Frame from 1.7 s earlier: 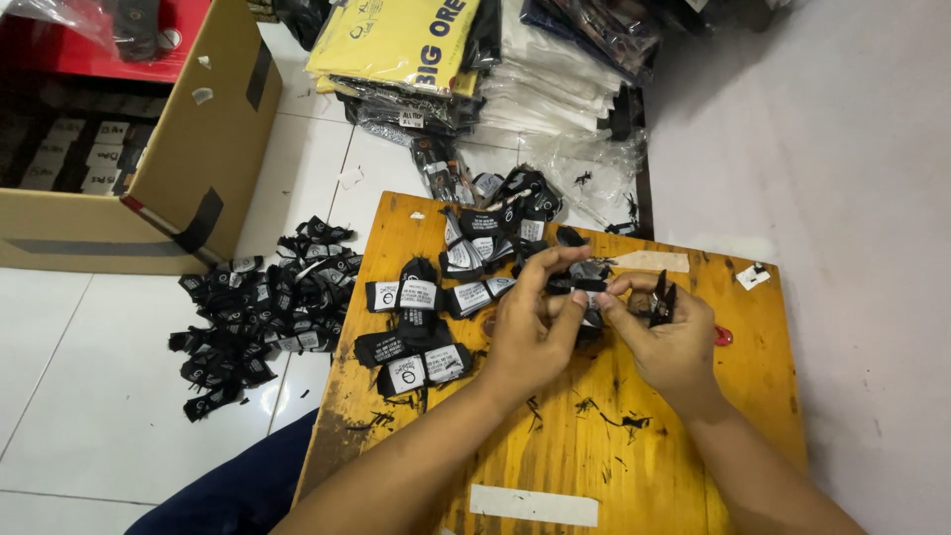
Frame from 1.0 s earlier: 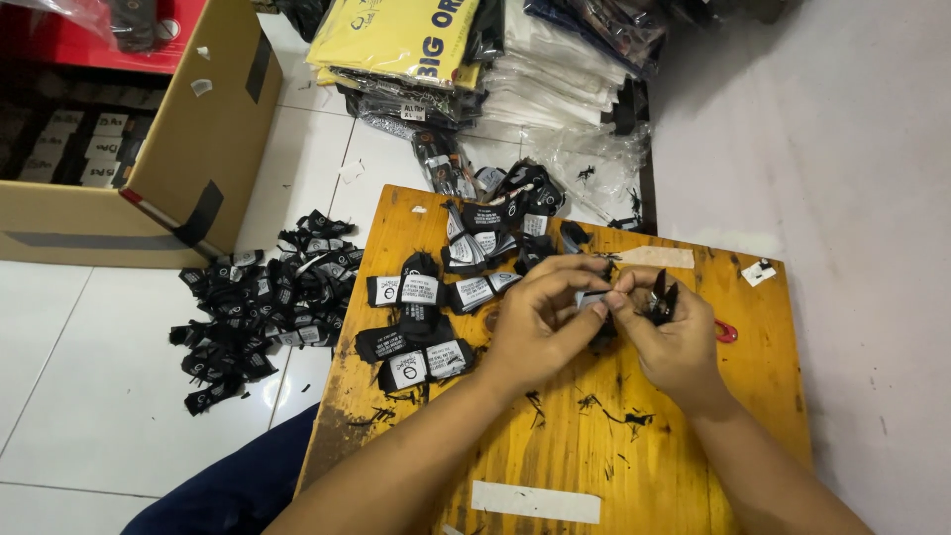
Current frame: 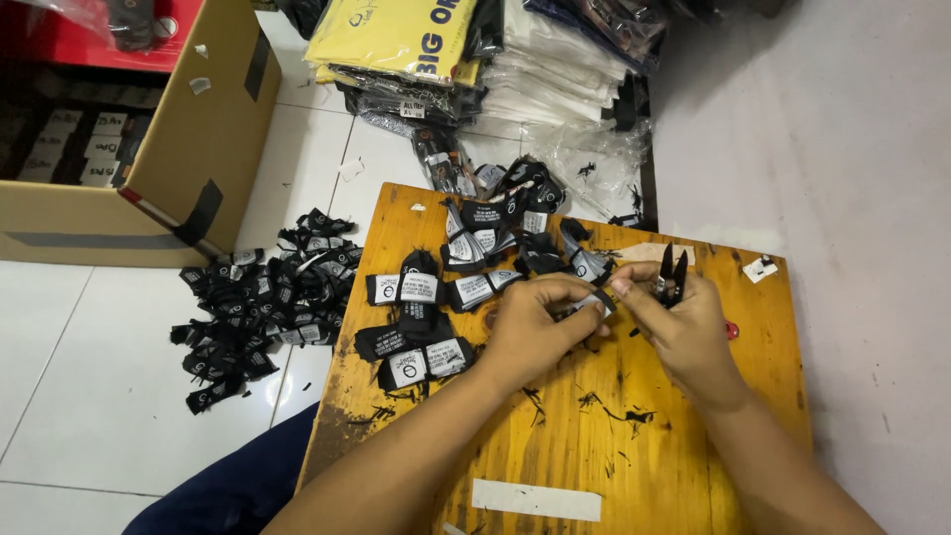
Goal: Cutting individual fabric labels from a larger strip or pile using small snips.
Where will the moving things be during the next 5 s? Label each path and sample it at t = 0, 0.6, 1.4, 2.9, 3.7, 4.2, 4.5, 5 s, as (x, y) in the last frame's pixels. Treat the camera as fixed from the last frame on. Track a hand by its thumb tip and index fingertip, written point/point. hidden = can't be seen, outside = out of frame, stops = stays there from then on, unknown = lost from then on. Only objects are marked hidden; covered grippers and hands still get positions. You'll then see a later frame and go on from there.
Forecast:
small black thread snips: (670, 279) (639, 298) (606, 300) stops
left hand: (603, 319)/(608, 312) (590, 305)/(599, 296) (590, 303)/(598, 295) (590, 301)/(598, 294) (595, 307)/(601, 302) stops
right hand: (614, 284)/(615, 276) (663, 264)/(616, 304) (616, 274)/(632, 350) (619, 276)/(633, 337) (615, 277)/(627, 341) stops

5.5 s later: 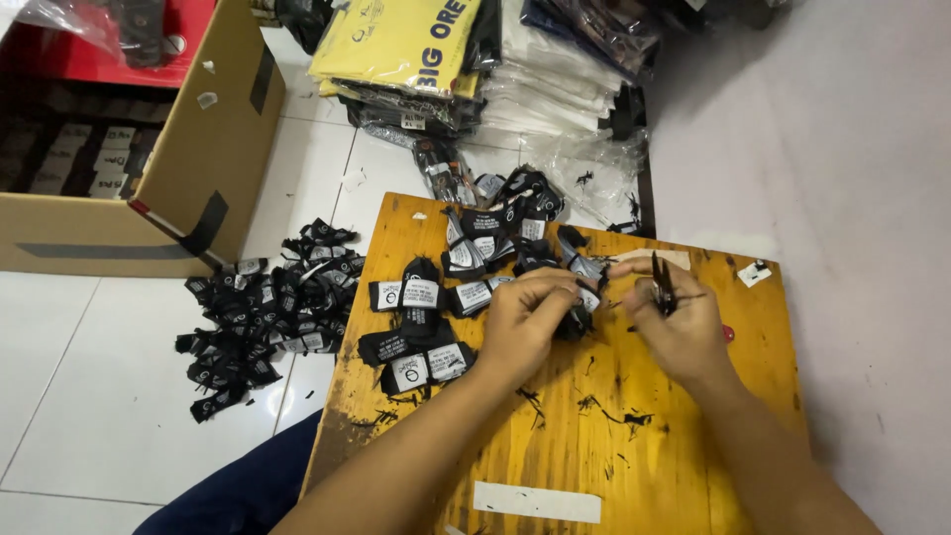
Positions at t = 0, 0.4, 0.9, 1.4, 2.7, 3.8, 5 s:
small black thread snips: (663, 287) (644, 316) (661, 294) (662, 289) (664, 284) (687, 270) (602, 296)
left hand: (572, 293)/(585, 304) (573, 290)/(585, 267) (588, 294)/(573, 252) (588, 290)/(589, 282) (592, 311)/(597, 302) (583, 302)/(582, 303) (585, 309)/(583, 308)
right hand: (626, 285)/(612, 283) (594, 317)/(592, 315) (593, 310)/(609, 288) (608, 297)/(611, 288) (609, 297)/(611, 285) (653, 284)/(648, 277) (618, 282)/(624, 340)

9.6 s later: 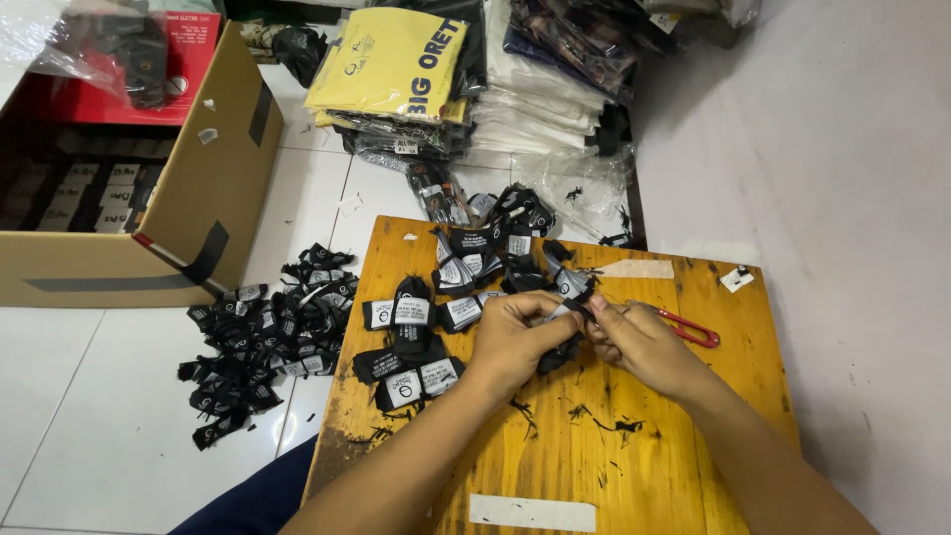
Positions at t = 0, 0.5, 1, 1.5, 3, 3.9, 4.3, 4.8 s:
bundle of black and white fabric labels: (559, 331) (559, 330) (564, 331) (563, 325) (563, 329) (552, 324) (563, 309) (566, 311)
small black thread snips: (582, 309) (595, 303) (645, 287) (668, 280) (637, 300) (641, 287) (649, 292) (638, 298)
left hand: (575, 325)/(572, 323) (574, 322)/(572, 317) (585, 332)/(583, 320) (586, 321)/(580, 312) (582, 334)/(584, 330) (577, 316)/(583, 318) (562, 301)/(574, 312) (558, 303)/(575, 316)
right hand: (595, 294)/(608, 346) (612, 283)/(606, 335) (600, 290)/(597, 284) (635, 278)/(619, 288) (591, 314)/(592, 304) (624, 284)/(609, 312) (600, 300)/(597, 289) (588, 315)/(591, 303)

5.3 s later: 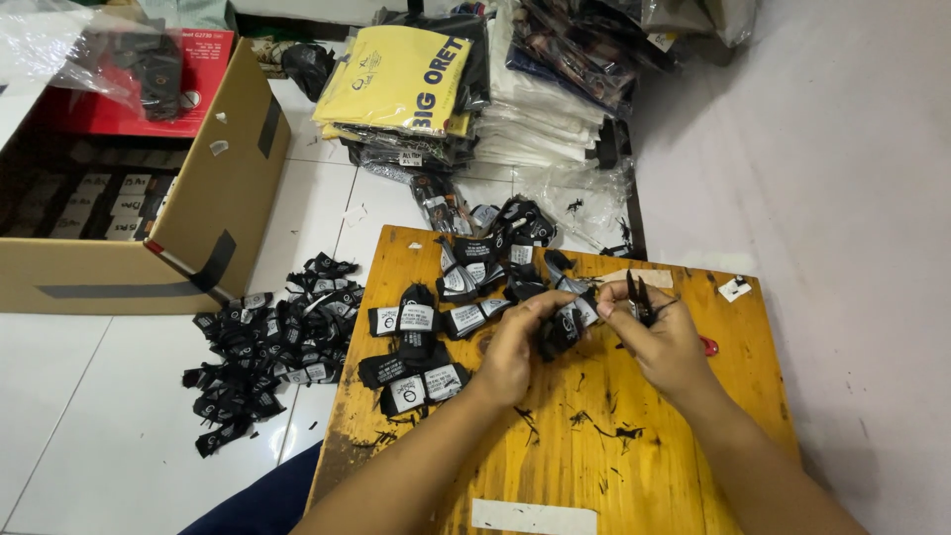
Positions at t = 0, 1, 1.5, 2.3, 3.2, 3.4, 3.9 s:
bundle of black and white fabric labels: (566, 325) (578, 318) (583, 317) (542, 357) (344, 487) (335, 494) (339, 493)
small black thread snips: (639, 299) (646, 312) (653, 301) (623, 365) (730, 277) stops
left hand: (547, 303)/(596, 302) (585, 324)/(578, 305) (579, 310)/(586, 316) (585, 374)/(564, 319) (340, 476)/(360, 476) (330, 484)/(355, 493) (328, 473)/(357, 492)
right hand: (598, 306)/(597, 299) (591, 326)/(604, 299) (604, 310)/(607, 296) (582, 370)/(596, 391) (731, 288)/(733, 275) stops

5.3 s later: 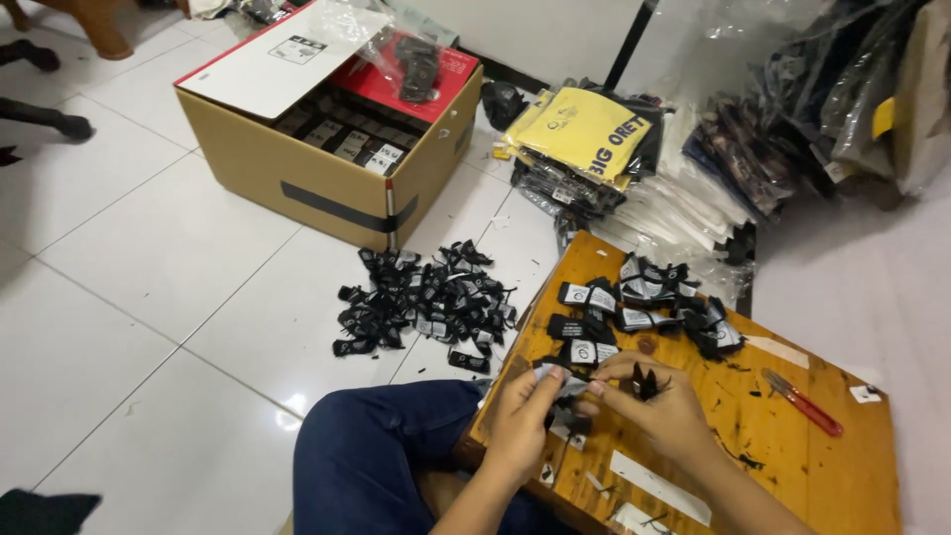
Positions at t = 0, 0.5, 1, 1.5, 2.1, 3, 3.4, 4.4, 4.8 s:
bundle of black and white fabric labels: (565, 398) (569, 425) (566, 433) (578, 434) (583, 432) (565, 421) stops
small black thread snips: (643, 383) (624, 392) (636, 391) (629, 393) (631, 383) (602, 411) (601, 409) stops
left hand: (557, 376)/(578, 386) (561, 407)/(571, 399) (581, 426)/(569, 428) (591, 425)/(588, 426) (591, 416)/(596, 426) (575, 411)/(574, 408) (575, 408)/(577, 410) (580, 409)/(584, 400) (578, 410)/(583, 401)
right hand: (595, 393)/(596, 385) (582, 407)/(584, 401) (599, 404)/(597, 408) (585, 411)/(585, 406) (601, 388)/(597, 392) (607, 397)/(609, 439) (606, 398)/(617, 439) stops

